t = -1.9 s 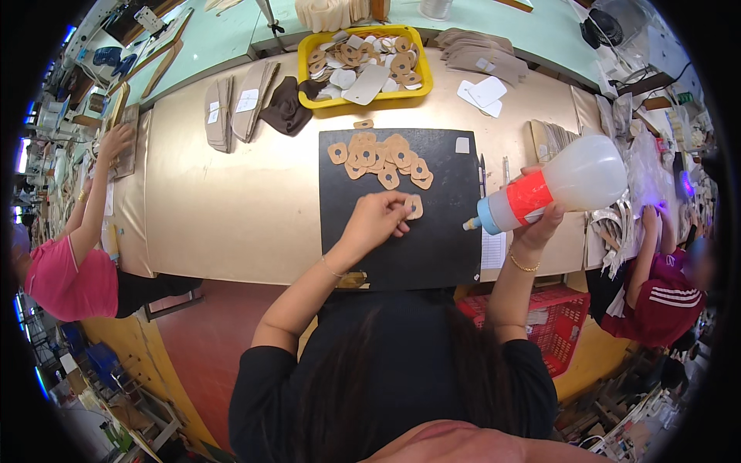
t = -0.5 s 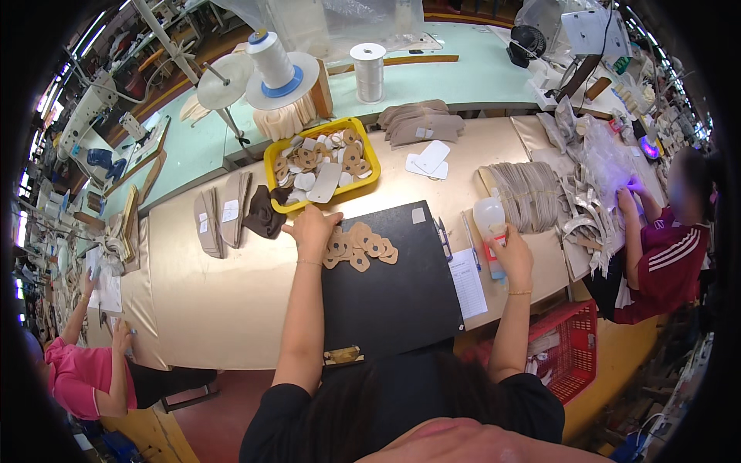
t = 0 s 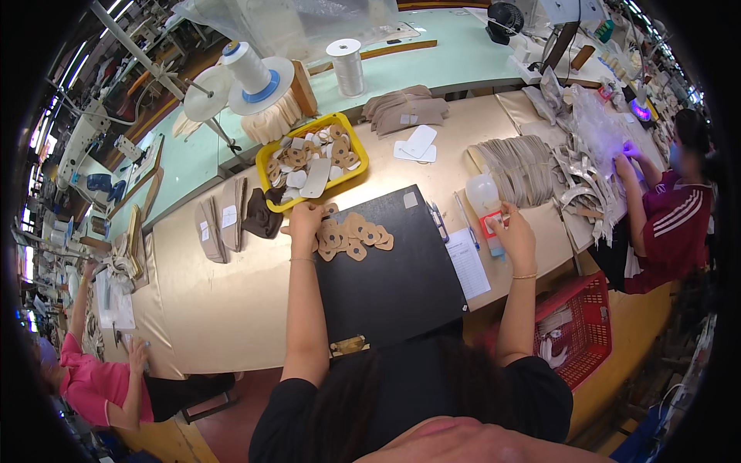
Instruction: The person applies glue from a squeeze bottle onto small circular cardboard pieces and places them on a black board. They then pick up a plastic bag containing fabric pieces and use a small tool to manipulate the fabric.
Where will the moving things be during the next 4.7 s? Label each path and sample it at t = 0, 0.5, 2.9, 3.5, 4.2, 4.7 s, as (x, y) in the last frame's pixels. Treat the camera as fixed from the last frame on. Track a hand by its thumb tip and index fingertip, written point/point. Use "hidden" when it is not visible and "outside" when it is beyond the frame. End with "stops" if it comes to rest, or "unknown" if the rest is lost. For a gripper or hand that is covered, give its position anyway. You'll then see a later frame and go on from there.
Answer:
bundle of silver-beige fabric pieces: (233, 214) (233, 214) (233, 214) (233, 214) (208, 219) (318, 292)
white label tag with grey back: (229, 215) (229, 215) (229, 215) (229, 215) (278, 267) (328, 312)
left hand: (322, 207)/(317, 212) (326, 210)/(324, 206) (345, 406)/(366, 373) (152, 221)/(146, 203) (195, 218)/(205, 215) (322, 281)/(344, 272)

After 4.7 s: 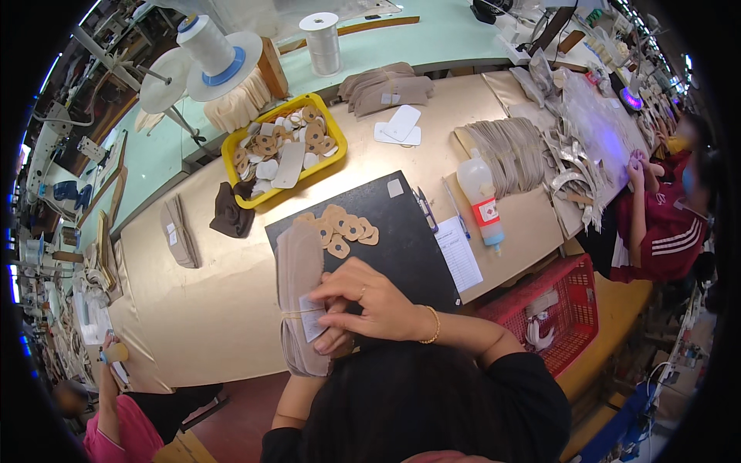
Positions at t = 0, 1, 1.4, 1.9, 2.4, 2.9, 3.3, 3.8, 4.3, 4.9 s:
glue squeeze bottle with red label: (482, 200) (482, 200) (482, 200) (482, 200) (482, 200) (482, 200) (482, 200) (482, 200) (482, 200) (379, 107)
bundle of silver-beige fabric pieces: (301, 301) (309, 303) (319, 293) (353, 303) (353, 304) (354, 304) (353, 303) stops
white label tag with grey back: (313, 317) (380, 144) (377, 160) stops
small grey square patch: (395, 188) (395, 188) (395, 188) (394, 187) (492, 223) (498, 258) (497, 254) (496, 256) (496, 256) (402, 69)
yellow rubber band: (296, 313) (310, 312) (326, 300) (365, 304) (364, 306) (358, 307) (359, 305) (360, 306) (361, 304) (363, 299)
left hand: (304, 288)/(328, 277) (282, 293)/(317, 283) (300, 289)/(314, 276) (351, 302)/(346, 289) (349, 303)/(343, 288) (345, 302)/(339, 287) (345, 302)/(338, 287) (348, 301)/(343, 286) (347, 301)/(343, 286) (339, 296)/(342, 284)
right hand: (327, 321)/(315, 292) (388, 150)/(397, 139) (465, 186)/(481, 166) (395, 195)/(400, 177) (489, 227)/(493, 222) (498, 262)/(502, 255) (499, 258)/(502, 252) (516, 251)/(508, 242) (490, 219)/(476, 216) (378, 108)/(391, 89)

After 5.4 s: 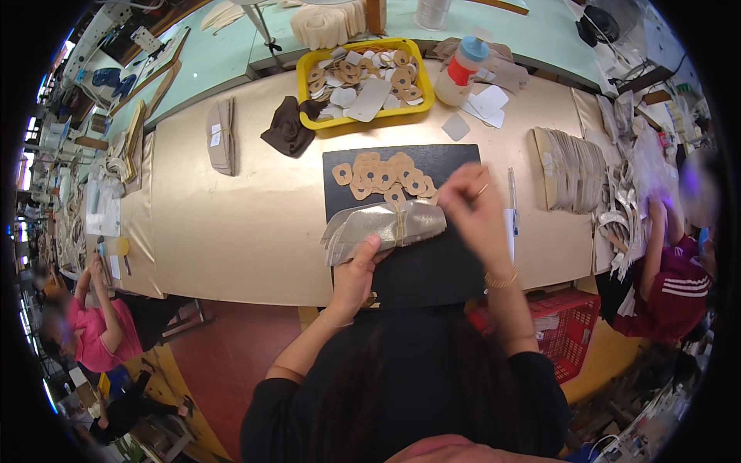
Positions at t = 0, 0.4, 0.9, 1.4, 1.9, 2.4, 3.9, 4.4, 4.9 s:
bundle of silver-beige fabric pieces: (384, 228) (403, 248) (407, 254) (418, 269) (399, 258) (392, 236) stops
yellow rubber band: (399, 225) (418, 242) (417, 252) (451, 259) (536, 175) (512, 168) stops
black thread snips: (488, 191) (488, 191) (488, 191) (488, 191) (488, 191) (489, 186) (457, 248) (450, 253) (452, 257)
silver-beige fabric piece with cutout: hidden hidden hidden hidden hidden hidden (404, 247) (408, 262) (410, 266)
left hand: (374, 236)/(375, 221) (409, 277)/(391, 234) (400, 269)/(397, 247) (403, 273)/(406, 253) (382, 261)/(382, 241) (370, 240)/(368, 221) (402, 266)/(411, 248) (403, 270)/(416, 262) (403, 274)/(416, 268)
right hand: (447, 187)/(453, 174) (422, 237)/(427, 231) (411, 258)/(417, 253) (445, 260)/(450, 254) (513, 165)/(518, 170) (490, 189)/(498, 184) (436, 269)/(450, 233) (433, 270)/(444, 242) (438, 273)/(447, 248)

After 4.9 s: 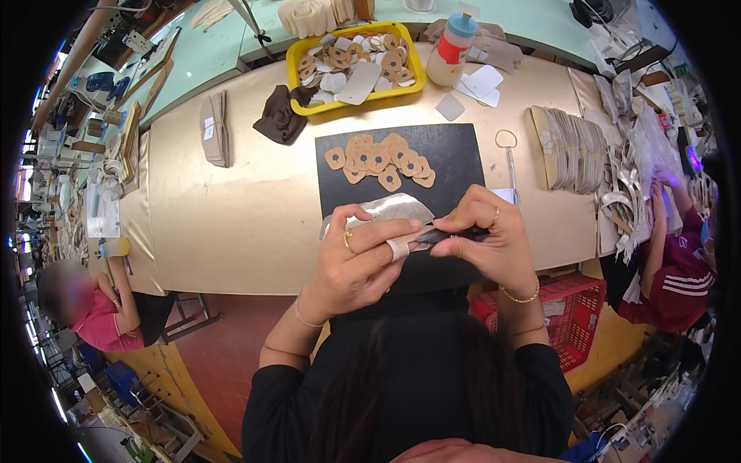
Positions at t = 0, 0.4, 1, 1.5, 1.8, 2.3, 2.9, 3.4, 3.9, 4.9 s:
black thread snips: (448, 236) (448, 241) (449, 248) (468, 240) (458, 229) (444, 235) (444, 235) (435, 242) (441, 242) (434, 250)
silver-beige fabric piece with cutout: (404, 247) (409, 250) (413, 257) (419, 249) (407, 232) (408, 240) (410, 245) (413, 272) (411, 271) (406, 281)
left hand: (397, 256)/(409, 248) (399, 260)/(409, 256) (400, 267)/(410, 263) (401, 262)/(415, 253) (400, 243)/(403, 230) (401, 246)/(409, 238) (406, 251)/(411, 241) (392, 243)/(408, 257) (397, 242)/(412, 263) (404, 249)/(411, 265)
right hand: (433, 252)/(442, 226) (435, 258)/(441, 230) (436, 266)/(442, 237) (451, 258)/(459, 234) (439, 246)/(447, 216) (435, 246)/(439, 221) (439, 243)/(445, 219) (438, 257)/(437, 225) (441, 260)/(445, 233) (445, 265)/(448, 242)

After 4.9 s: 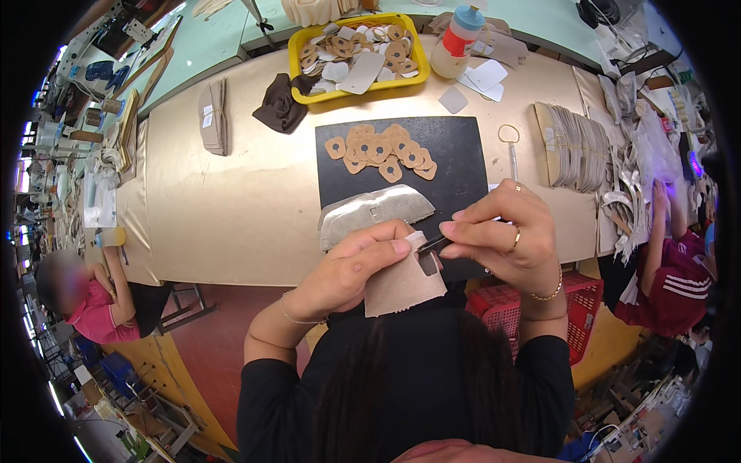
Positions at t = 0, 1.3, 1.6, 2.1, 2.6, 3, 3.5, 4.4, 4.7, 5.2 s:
black thread snips: (438, 242) (446, 272) (448, 267) (448, 265) (481, 223) (466, 221) (476, 216) (451, 227) (451, 233) (450, 235)
silver-beige fabric piece with cutout: (410, 273) (418, 273) (420, 269) (421, 266) (418, 258) (421, 263) stops
silver-beige fabric piece with cutout: hidden hidden hidden hidden hidden (387, 208) (404, 221) (404, 231) stops
left hand: (406, 241)/(412, 257) (409, 249)/(409, 270) (405, 246)/(408, 266) (404, 241)/(413, 263) (393, 262)/(388, 249) (372, 227)/(365, 206) (381, 232)/(374, 225) (406, 245)/(416, 234) (407, 250)/(411, 246) (414, 256)/(416, 253)
right hand: (447, 258)/(451, 235) (457, 287)/(449, 256) (455, 278)/(452, 251) (456, 273)/(454, 248) (467, 235)/(469, 217) (451, 233)/(455, 211) (451, 232)/(450, 185) (440, 244)/(442, 210) (442, 254)/(441, 220) (443, 246)/(446, 219)

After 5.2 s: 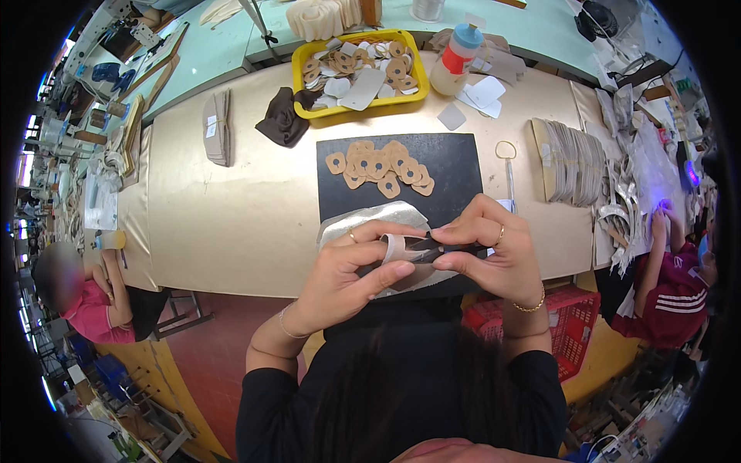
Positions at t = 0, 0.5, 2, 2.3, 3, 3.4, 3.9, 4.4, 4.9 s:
silver-beige fabric piece with cutout: (404, 250) (407, 251) (408, 267) (408, 268) (410, 270) (411, 267) (407, 289) (411, 292) (411, 294)
left hand: (409, 270)/(411, 267) (413, 271)/(416, 264) (403, 278)/(418, 267) (404, 278)/(420, 266) (405, 280)/(422, 272) (405, 277)/(421, 270) (398, 272)/(429, 271) (400, 271)/(419, 277) (405, 271)/(428, 268)

